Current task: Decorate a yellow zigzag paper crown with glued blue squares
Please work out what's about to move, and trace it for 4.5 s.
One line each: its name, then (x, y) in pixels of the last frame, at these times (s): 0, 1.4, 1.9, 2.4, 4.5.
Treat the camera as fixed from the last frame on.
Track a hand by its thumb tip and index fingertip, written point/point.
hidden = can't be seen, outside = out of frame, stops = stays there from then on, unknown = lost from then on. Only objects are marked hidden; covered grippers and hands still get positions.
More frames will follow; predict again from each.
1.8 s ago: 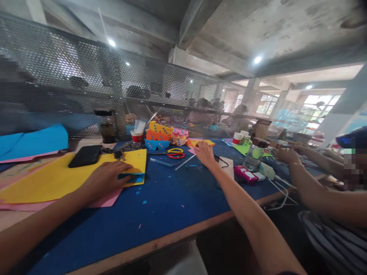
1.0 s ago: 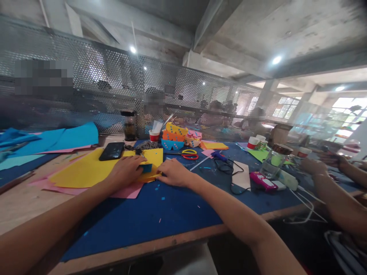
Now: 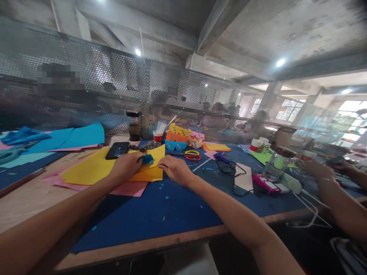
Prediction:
yellow paper sheet: (115, 165) (164, 142) (170, 155) (174, 163) (171, 177)
folded blue paper strip: (146, 160) (144, 167) stops
left hand: (142, 158)/(146, 157) (141, 166)/(147, 163) (153, 156)/(149, 143) (146, 155)/(148, 152) (147, 151)/(148, 156)
right hand: (159, 166)/(157, 167) (217, 129)/(214, 129) (217, 154)/(214, 154) (220, 186)/(217, 184) (213, 225)/(209, 226)

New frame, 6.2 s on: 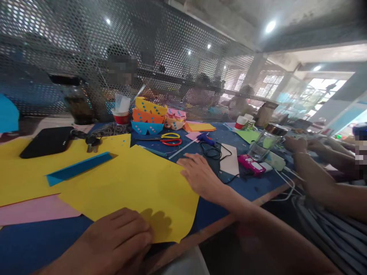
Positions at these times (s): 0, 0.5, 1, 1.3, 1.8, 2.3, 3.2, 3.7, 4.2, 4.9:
yellow paper sheet: (138, 191) (136, 191) (142, 188) (144, 185) (147, 182) (143, 183) (146, 185) (150, 183) (154, 180) (154, 179)
right hand: (181, 174)/(174, 166) (180, 170)/(174, 169) (198, 200)/(196, 194) (201, 194)/(200, 191) (197, 180)/(188, 179) (192, 166)/(188, 166) (207, 192)/(205, 195) (207, 191)/(206, 193) (210, 189)/(208, 193) (209, 188)/(210, 193)

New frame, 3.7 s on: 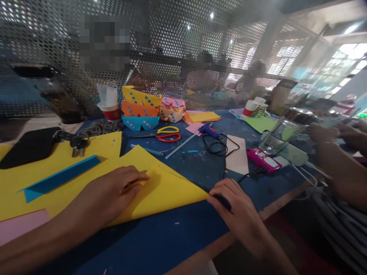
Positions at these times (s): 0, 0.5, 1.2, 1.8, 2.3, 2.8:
yellow paper sheet: (143, 189) (147, 186) stops

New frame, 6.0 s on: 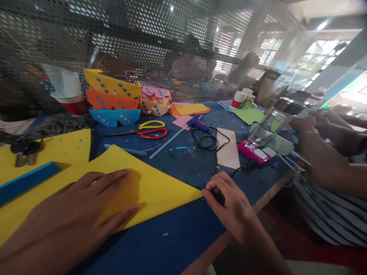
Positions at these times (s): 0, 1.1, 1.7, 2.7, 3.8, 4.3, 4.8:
left hand: (134, 200)/(131, 174) (138, 202)/(137, 177) (139, 203)/(137, 179) (141, 205)/(140, 179) (142, 213)/(143, 179) (143, 213)/(144, 179) (140, 213)/(144, 180)

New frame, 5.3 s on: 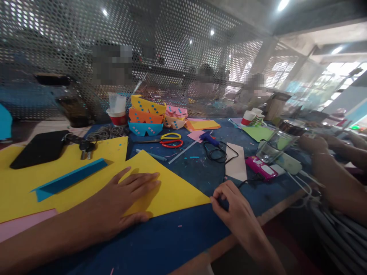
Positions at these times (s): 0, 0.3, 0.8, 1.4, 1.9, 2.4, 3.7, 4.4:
right hand: (217, 196)/(216, 200) (217, 196)/(216, 200) (216, 193)/(215, 193) (150, 241)/(152, 219) (157, 241)/(158, 219) (173, 232)/(169, 216) (209, 212)/(200, 207) (211, 216)/(204, 202)

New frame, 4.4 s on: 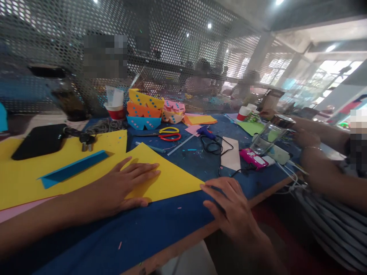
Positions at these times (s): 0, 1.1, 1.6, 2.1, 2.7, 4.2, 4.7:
yellow paper sheet: (150, 181) (134, 184) (129, 184) (130, 182) (131, 178) (135, 175) (136, 174)
left hand: (146, 201)/(161, 172) (125, 215)/(152, 174) (108, 211)/(137, 172) unknown
right hand: (207, 199)/(201, 188) (193, 201)/(187, 196) (193, 201)/(187, 196) (193, 201)/(187, 196) (190, 204)/(184, 197) (197, 201)/(195, 200) (193, 203)/(194, 205)

